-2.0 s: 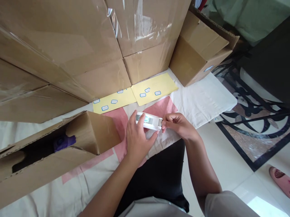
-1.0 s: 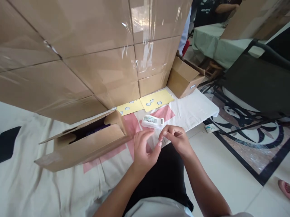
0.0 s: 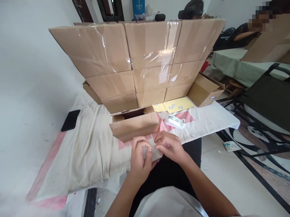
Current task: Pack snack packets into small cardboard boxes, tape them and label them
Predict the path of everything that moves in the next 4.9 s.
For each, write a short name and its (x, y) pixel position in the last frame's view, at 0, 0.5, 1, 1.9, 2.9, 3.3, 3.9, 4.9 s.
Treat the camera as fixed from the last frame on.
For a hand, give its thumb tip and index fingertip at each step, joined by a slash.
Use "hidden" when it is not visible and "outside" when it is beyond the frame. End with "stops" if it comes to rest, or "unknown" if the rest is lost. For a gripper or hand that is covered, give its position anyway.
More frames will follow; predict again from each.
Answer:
strip of clear tape: (151, 146) (126, 139) (125, 124) (126, 119) (125, 118) (124, 120) stops
left hand: (149, 147)/(151, 149) (124, 136)/(125, 139) (127, 122)/(122, 123) (128, 116)/(125, 118) (127, 115)/(125, 116) (127, 118)/(125, 114) (127, 117)/(124, 122) (128, 116)/(122, 112)
right hand: (155, 146)/(162, 149) (151, 121)/(149, 112) (143, 115)/(138, 115) (144, 115)/(139, 116) (145, 115)/(139, 116) (145, 115)/(139, 117) (145, 115)/(140, 116) (145, 115)/(141, 118)

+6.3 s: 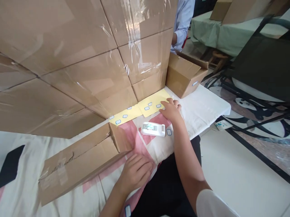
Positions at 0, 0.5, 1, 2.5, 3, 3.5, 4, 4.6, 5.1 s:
yellow label sheet: (153, 104) (153, 105) (156, 98) (144, 118) (158, 91) (160, 96) (158, 103) stops
blue-bordered white label: (159, 105) (159, 105) (157, 106) hidden (155, 113) (159, 115) (160, 113) (162, 114) (164, 122)
left hand: (148, 166)/(153, 167) (148, 166)/(154, 167) (161, 119)/(160, 115) (157, 114)/(155, 107) (157, 113)/(153, 109) (157, 114)/(158, 114) (159, 114)/(160, 115) (161, 116)/(161, 116) (164, 125)/(167, 125)
right hand: (161, 109)/(160, 104) (165, 105)/(169, 95) (159, 99)/(156, 99) (153, 125)/(149, 116) (163, 111)/(160, 112) (168, 103)/(167, 107) (166, 108)/(175, 96) (163, 103)/(160, 101) (165, 123)/(164, 123)

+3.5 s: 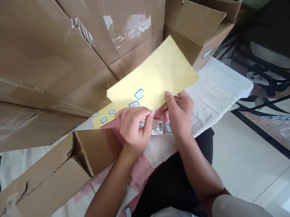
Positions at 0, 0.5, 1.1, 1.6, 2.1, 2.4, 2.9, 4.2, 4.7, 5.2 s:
small cardboard box: (57, 173) (57, 173) (57, 173) (57, 173) (65, 178) (63, 180) (63, 180) (62, 180) (57, 182) (57, 176)
yellow label sheet: (152, 81) (153, 90) stops
blue-bordered white label: (152, 113) (153, 109) (144, 129) hidden (102, 171) (89, 178) (87, 179) (87, 177) (88, 181) (88, 181)
left hand: (150, 111)/(151, 113) (151, 111)/(153, 113) (155, 114)/(155, 115) (159, 138)/(164, 137) (57, 183)/(51, 157) (57, 184)/(51, 159) (55, 187)/(48, 160) (60, 185)/(51, 158) outside/(29, 200) unknown
right hand: (166, 91)/(165, 97) (163, 97)/(177, 78) (158, 92)/(153, 88) (160, 136)/(160, 132) (106, 163)/(108, 168) (92, 175)/(95, 175) (90, 175)/(92, 176) (89, 170)/(96, 171) (89, 175)/(88, 153) (93, 167)/(92, 155)

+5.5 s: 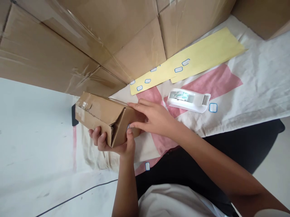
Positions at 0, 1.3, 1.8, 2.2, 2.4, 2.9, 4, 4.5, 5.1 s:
right hand: (131, 124)/(127, 106) (274, 130)/(269, 93) outside unknown

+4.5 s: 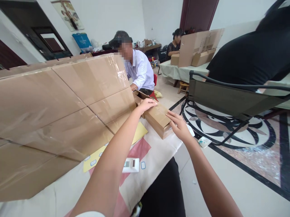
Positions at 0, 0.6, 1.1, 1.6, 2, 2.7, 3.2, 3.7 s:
small cardboard box: (159, 118) (160, 119) (160, 118) (160, 118) (159, 118) (158, 120) (156, 120) (153, 117)
left hand: (158, 104)/(157, 104) (157, 106)/(154, 107) (154, 104)/(154, 106) (156, 107)/(154, 106) (156, 107)/(154, 107) (157, 105)/(154, 104) (156, 105)/(154, 104) (150, 104)/(154, 103)
right hand: (171, 121)/(165, 115) (172, 120)/(165, 116) (167, 121)/(165, 116) (168, 121)/(166, 117) (169, 121)/(165, 117) (163, 128)/(164, 119) (163, 127)/(164, 119) (159, 127)/(164, 118)

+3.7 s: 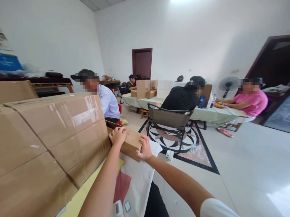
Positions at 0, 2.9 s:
small cardboard box: (129, 143) (121, 138)

